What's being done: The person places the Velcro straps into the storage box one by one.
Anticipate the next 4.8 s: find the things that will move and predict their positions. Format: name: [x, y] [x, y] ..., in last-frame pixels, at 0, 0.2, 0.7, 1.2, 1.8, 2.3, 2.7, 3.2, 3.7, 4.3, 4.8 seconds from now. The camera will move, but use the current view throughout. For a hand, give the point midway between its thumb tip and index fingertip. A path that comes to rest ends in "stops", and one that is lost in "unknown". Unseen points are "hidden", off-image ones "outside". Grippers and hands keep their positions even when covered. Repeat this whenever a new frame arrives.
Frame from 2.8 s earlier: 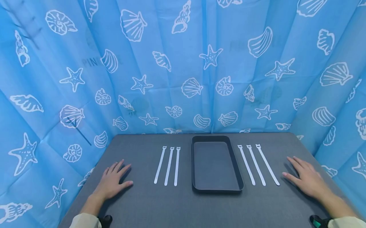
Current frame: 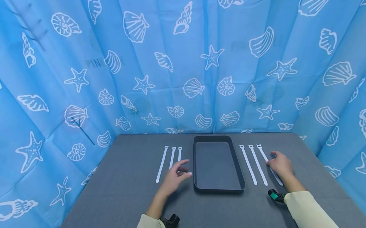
white Velcro strap: [268, 163] [269, 163] [267, 162] [269, 164] [270, 164] [272, 161] [267, 158] [257, 155] [243, 153] [227, 154] [217, 159]
left hand: [193, 167] [198, 168] stops
right hand: [275, 158] [275, 158] [276, 158] [272, 157] [271, 160] [274, 156] [269, 151] [258, 146] [244, 144] [230, 146] [220, 151]

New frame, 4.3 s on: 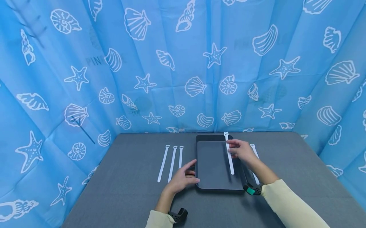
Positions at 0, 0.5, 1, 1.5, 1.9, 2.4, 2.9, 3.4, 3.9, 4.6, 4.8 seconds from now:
white Velcro strap: [229, 154] [219, 158] [213, 162] [207, 163] [206, 162] [206, 162] [203, 162] [200, 162] stops
right hand: [232, 145] [221, 150] [215, 153] [212, 154] [213, 153] [211, 152] [207, 155] [204, 155] [203, 155] [206, 154] [208, 153]

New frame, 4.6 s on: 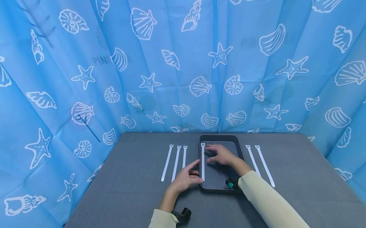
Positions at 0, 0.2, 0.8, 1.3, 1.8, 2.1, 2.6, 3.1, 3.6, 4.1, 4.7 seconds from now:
right hand: [210, 154] [212, 154] [227, 153] [235, 155] [242, 156] [246, 156] [253, 158] [260, 158] [266, 159] stops

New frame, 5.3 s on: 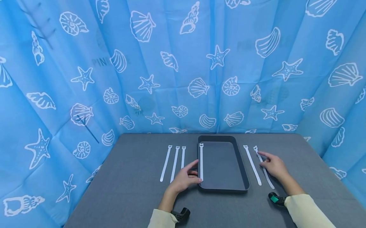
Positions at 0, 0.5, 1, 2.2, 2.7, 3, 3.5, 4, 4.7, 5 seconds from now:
white Velcro strap: [264, 168] [266, 167] [267, 167] [271, 169] [271, 168] [268, 164] [261, 159] [254, 155] [237, 154] [234, 154]
right hand: [264, 158] [265, 159] [267, 159] [272, 161] [269, 157] [265, 154] [259, 148] [250, 145] [237, 146] [233, 146]

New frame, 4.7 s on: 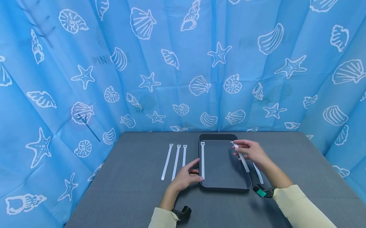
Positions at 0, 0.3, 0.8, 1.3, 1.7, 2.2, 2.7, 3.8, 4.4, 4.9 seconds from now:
white Velcro strap: [241, 155] [238, 154] [230, 154] [225, 156] [226, 156] [225, 159] [224, 161] [221, 161] stops
right hand: [238, 144] [234, 145] [229, 146] [226, 146] [226, 147] [227, 151] [227, 154] [224, 156] stops

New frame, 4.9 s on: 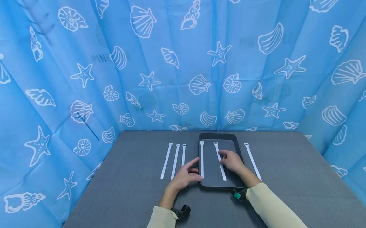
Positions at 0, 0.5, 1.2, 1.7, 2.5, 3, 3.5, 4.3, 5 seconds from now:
white Velcro strap: [220, 161] [215, 162] [210, 161] stops
right hand: [223, 157] [218, 157] [213, 157] [211, 156] [212, 155] [219, 149] [234, 145] [252, 150] [256, 154]

